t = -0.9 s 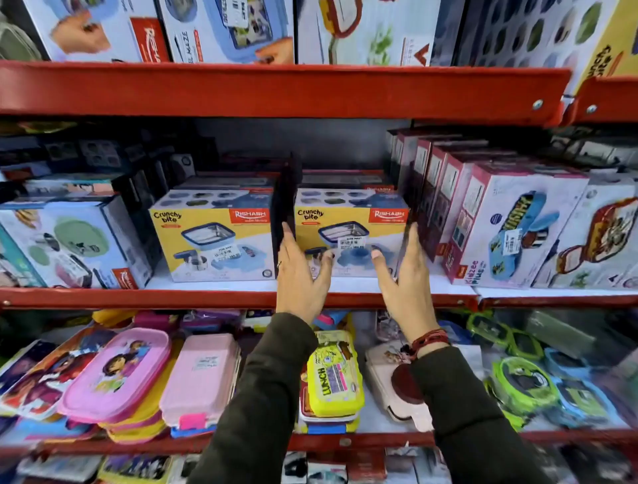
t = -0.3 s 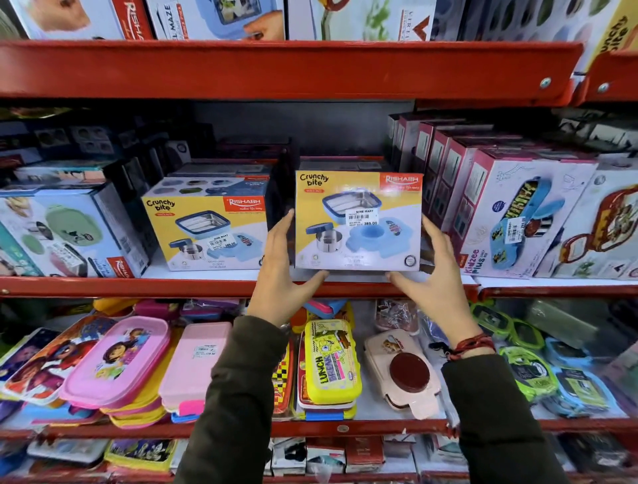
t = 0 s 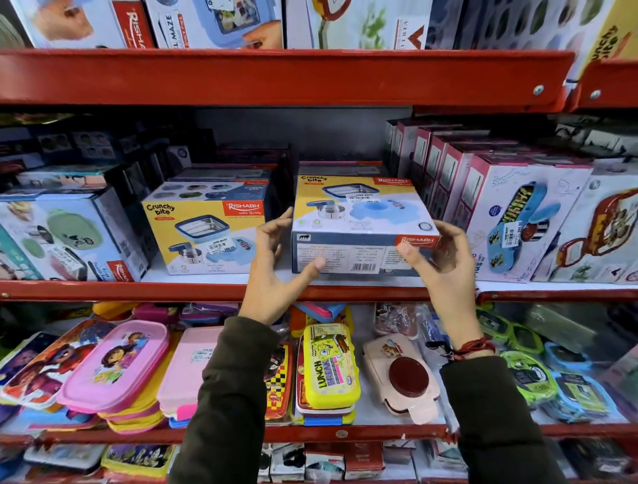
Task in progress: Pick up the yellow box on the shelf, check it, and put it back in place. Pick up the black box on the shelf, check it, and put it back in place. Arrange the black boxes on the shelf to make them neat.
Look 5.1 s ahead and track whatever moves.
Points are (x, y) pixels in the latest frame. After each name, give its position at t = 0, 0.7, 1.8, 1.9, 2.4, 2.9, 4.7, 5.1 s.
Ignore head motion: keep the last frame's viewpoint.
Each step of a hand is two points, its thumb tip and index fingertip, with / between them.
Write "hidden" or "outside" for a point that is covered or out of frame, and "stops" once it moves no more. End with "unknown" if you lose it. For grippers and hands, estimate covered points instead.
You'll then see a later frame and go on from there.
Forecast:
yellow and black Crunchy Bite box: (209, 228) (209, 228) (209, 228) (209, 228) (203, 224) (194, 231) (195, 239) (195, 239)
left hand: (322, 261)/(294, 225) (306, 239)/(296, 219) (234, 233)/(208, 210) (212, 231)/(166, 210) (174, 250)/(143, 219) (141, 244)/(126, 222) (115, 245)/(108, 225) (279, 242)/(263, 208)
right hand: (401, 248)/(425, 225) (392, 250)/(410, 224) (304, 248)/(304, 227) (279, 253)/(284, 230) (241, 281)/(265, 236) (245, 244)/(266, 228) (261, 239)/(267, 224) (377, 232)/(388, 212)

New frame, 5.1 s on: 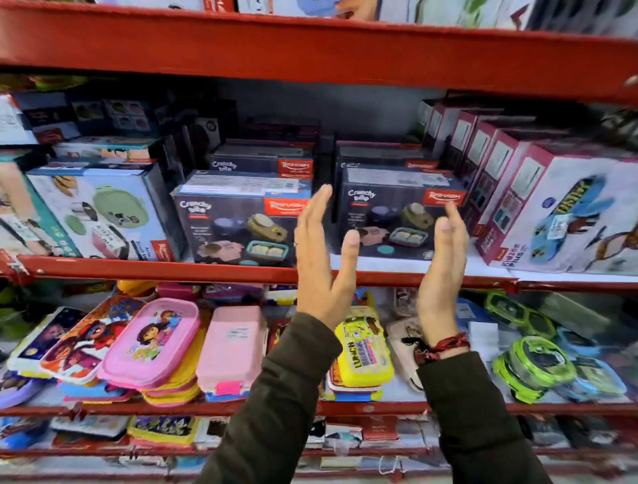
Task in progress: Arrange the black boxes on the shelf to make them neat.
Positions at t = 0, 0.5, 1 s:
yellow and black Crunchy Bite box: (399, 214) (399, 219) (403, 229)
left hand: (347, 230)/(327, 193) (363, 210)/(342, 198) (357, 228)/(342, 206)
right hand: (443, 223)/(447, 202) (474, 223)/(460, 209) (490, 236)/(467, 221)

